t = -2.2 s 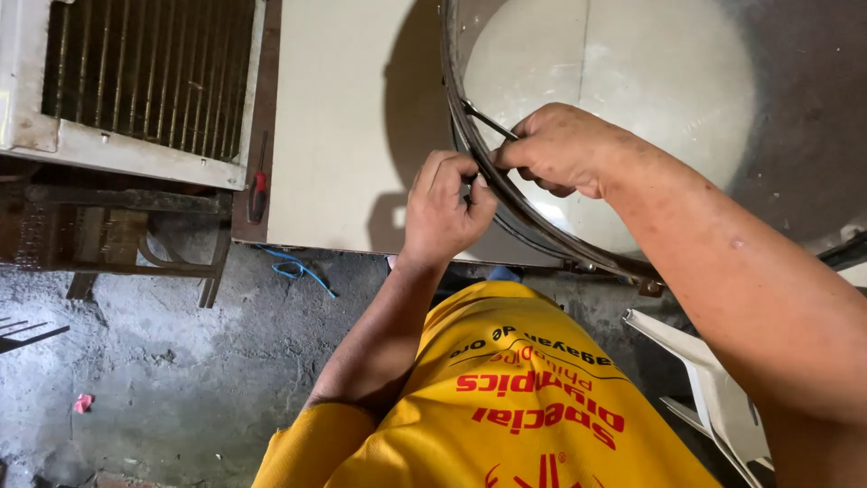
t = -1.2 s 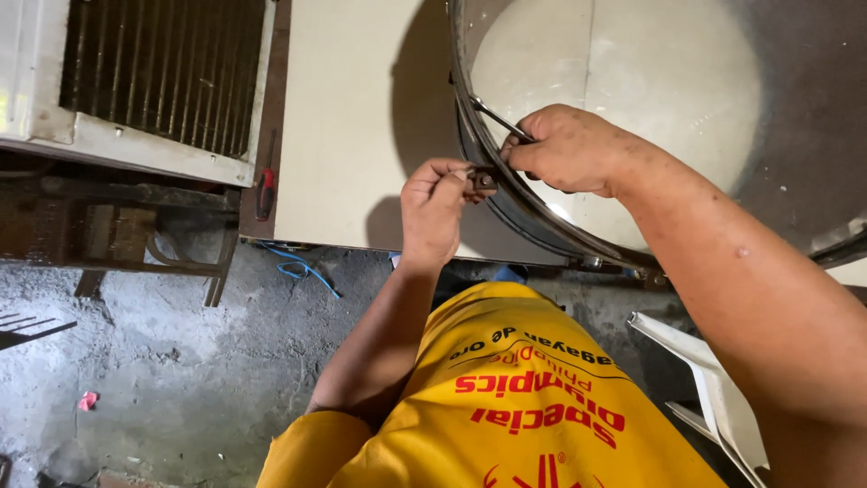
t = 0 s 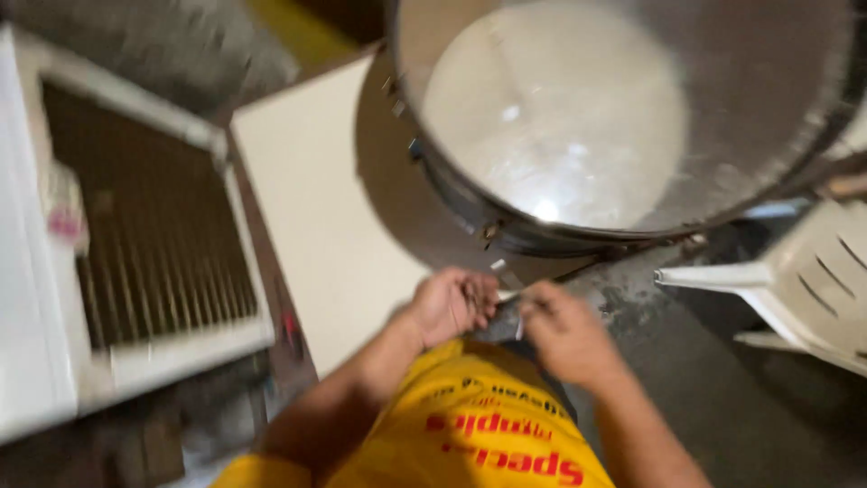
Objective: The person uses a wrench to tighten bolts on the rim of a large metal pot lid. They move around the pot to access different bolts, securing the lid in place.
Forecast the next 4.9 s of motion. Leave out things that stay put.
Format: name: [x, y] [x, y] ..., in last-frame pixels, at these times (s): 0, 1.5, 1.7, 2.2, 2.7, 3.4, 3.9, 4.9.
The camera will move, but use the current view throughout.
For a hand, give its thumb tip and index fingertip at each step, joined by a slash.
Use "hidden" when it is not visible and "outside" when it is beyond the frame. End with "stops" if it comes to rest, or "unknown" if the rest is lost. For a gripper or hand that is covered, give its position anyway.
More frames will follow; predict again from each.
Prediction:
silver wrench: [518, 296] hidden hidden [826, 361] [813, 319] [748, 181] [702, 149] [721, 250]
left hand: [471, 275]/[485, 282] outside outside outside [703, 311]/[702, 321] [520, 231]/[501, 202] [502, 216]/[499, 206] [644, 216]/[647, 199]

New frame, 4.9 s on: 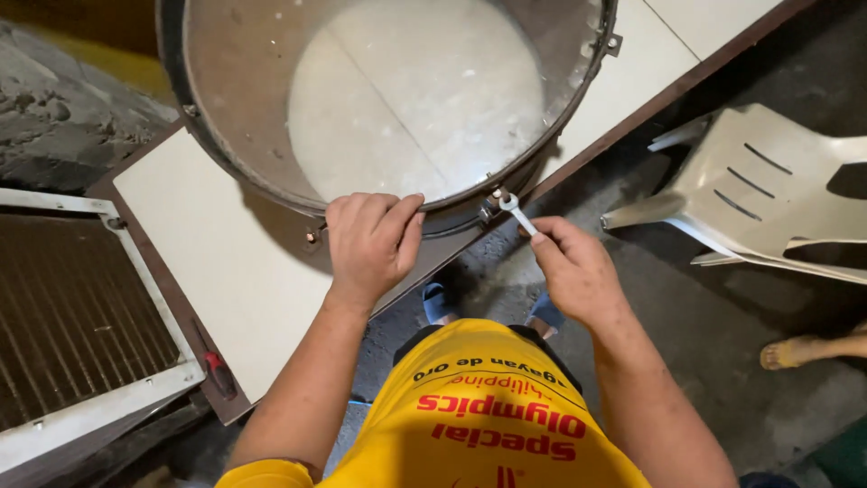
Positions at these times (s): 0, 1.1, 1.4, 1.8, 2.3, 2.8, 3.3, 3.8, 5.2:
silver wrench: [527, 224] [526, 212] [525, 214] [532, 204] [561, 170] [511, 226] [499, 230] [510, 227] [488, 220]
left hand: [421, 216]/[421, 199] [474, 197]/[479, 183] [465, 197]/[475, 181] [465, 191]/[475, 177] [463, 199]/[478, 175] [460, 192]/[476, 175] [457, 189]/[472, 169] [455, 189]/[473, 169] [463, 194]/[473, 168]
right hand: [536, 237]/[521, 230] [541, 227]/[527, 229] [531, 227]/[528, 225] [542, 213]/[543, 211] [577, 173]/[597, 182] [517, 243]/[510, 231] [499, 241]/[486, 235] [509, 234]/[500, 230] [486, 228]/[477, 224]

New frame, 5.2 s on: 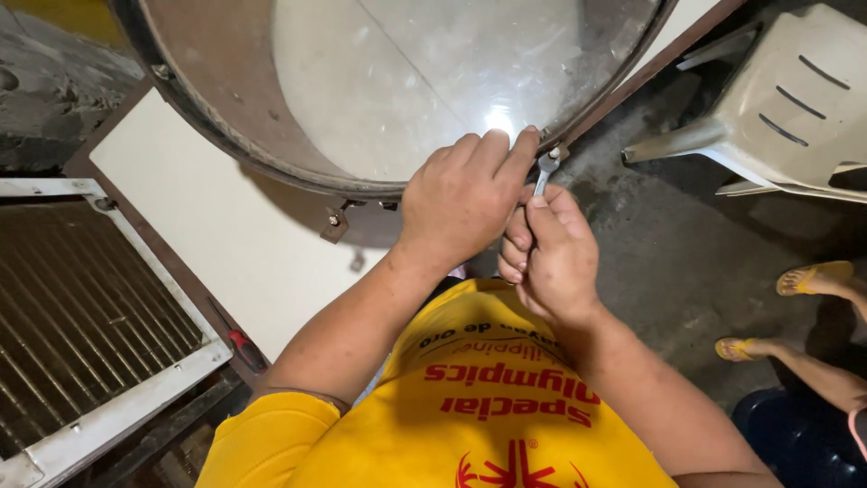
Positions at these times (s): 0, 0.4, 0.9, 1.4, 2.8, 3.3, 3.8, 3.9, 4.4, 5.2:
silver wrench: [539, 187] [537, 181] [573, 170] [588, 138] [547, 168] [587, 150] [631, 179] [595, 198] [563, 189] [566, 183]
left hand: [523, 166]/[531, 130] [526, 166]/[526, 133] [518, 159]/[536, 126] [515, 150]/[533, 128] [523, 159]/[530, 129] [514, 154]/[534, 127] [515, 151]/[532, 128] [523, 155]/[534, 128] [521, 158]/[532, 130] [530, 165]/[530, 127]
right hand: [536, 197]/[525, 193] [536, 190]/[526, 189] [572, 174]/[564, 186] [615, 157]/[594, 169] [545, 175]/[526, 175] [596, 153]/[590, 184] [639, 192]/[601, 184] [606, 211]/[579, 202] [568, 204]/[546, 198] [570, 195]/[549, 193]

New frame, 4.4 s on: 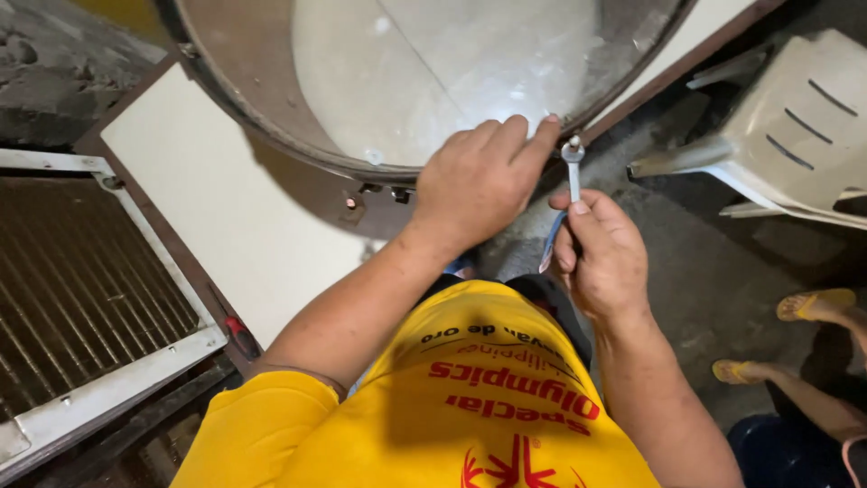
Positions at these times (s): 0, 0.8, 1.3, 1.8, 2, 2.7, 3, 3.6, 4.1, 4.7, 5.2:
silver wrench: [574, 186] [578, 179] [587, 170] [584, 169] [584, 169] [603, 150] [606, 132] [720, 139] [811, 209] outside [770, 95]
left hand: [538, 146]/[550, 119] [546, 153]/[548, 117] [386, 158]/[373, 158] [370, 162]/[359, 167] [366, 160]/[363, 169] [365, 161]/[365, 154] [371, 153]/[346, 155] [807, 239]/[816, 218] outside outside [836, 123]/[859, 102]
right hand: [578, 200]/[557, 194] [581, 191]/[560, 189] [596, 180]/[574, 194] [588, 182]/[566, 192] [590, 182]/[568, 191] [616, 159]/[604, 180] [628, 138]/[612, 158] [734, 141]/[729, 162] [813, 201]/[790, 210] outside [790, 112]/[762, 109]

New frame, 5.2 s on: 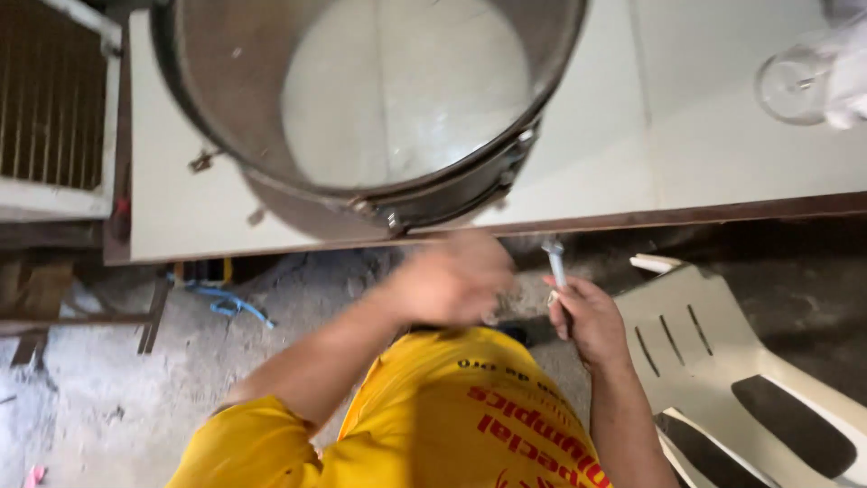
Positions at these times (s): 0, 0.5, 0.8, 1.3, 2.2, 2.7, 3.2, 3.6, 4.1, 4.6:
silver wrench: [558, 271] [364, 241] [355, 237] [357, 237] [358, 241] [339, 234] [338, 232] [341, 226] [395, 226] [357, 250]
left hand: [499, 292]/[518, 286] [310, 205]/[325, 182] [303, 189]/[321, 173] [294, 180]/[314, 167] [290, 178]/[311, 167] [285, 172]/[309, 164] [278, 171]/[307, 163] [272, 187]/[307, 165] [295, 179]/[316, 172] [299, 180]/[317, 171]
right hand: [563, 290]/[551, 278] [367, 262]/[355, 251] [352, 255]/[344, 243] [351, 248]/[351, 238] [353, 254]/[348, 246] [329, 249]/[327, 242] [326, 245]/[325, 239] [335, 236]/[330, 230] [404, 236]/[393, 253] [353, 263]/[346, 262]

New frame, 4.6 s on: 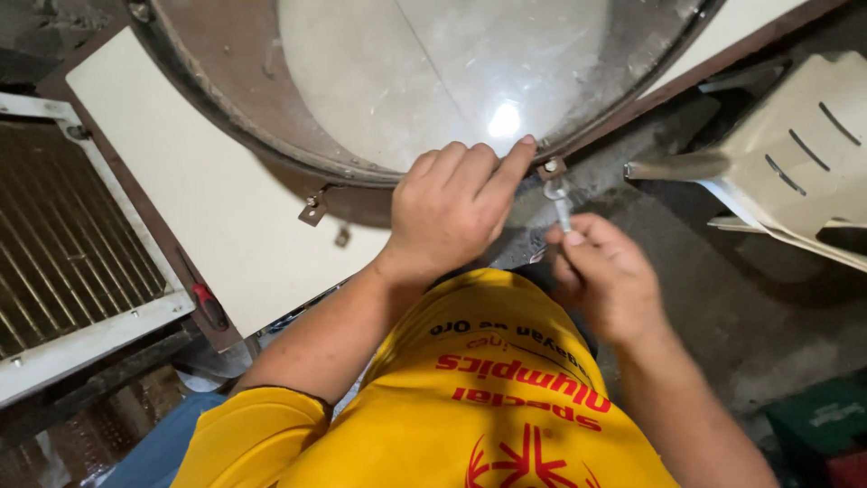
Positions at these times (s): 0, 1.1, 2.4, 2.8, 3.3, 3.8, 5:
silver wrench: [564, 217] [534, 195] [610, 181] [577, 232] [551, 217] [545, 214] [561, 214]
left hand: [501, 164]/[527, 140] [508, 177]/[527, 148] [469, 185]/[484, 161] [460, 189]/[469, 164] [462, 185]/[474, 160] [456, 185]/[472, 160] [449, 184]/[470, 162]
right hand: [570, 234]/[553, 236] [529, 211]/[512, 205] [613, 202]/[580, 197] [584, 256]/[552, 236] [558, 244]/[530, 250] [543, 242]/[522, 245] [568, 232]/[546, 244]

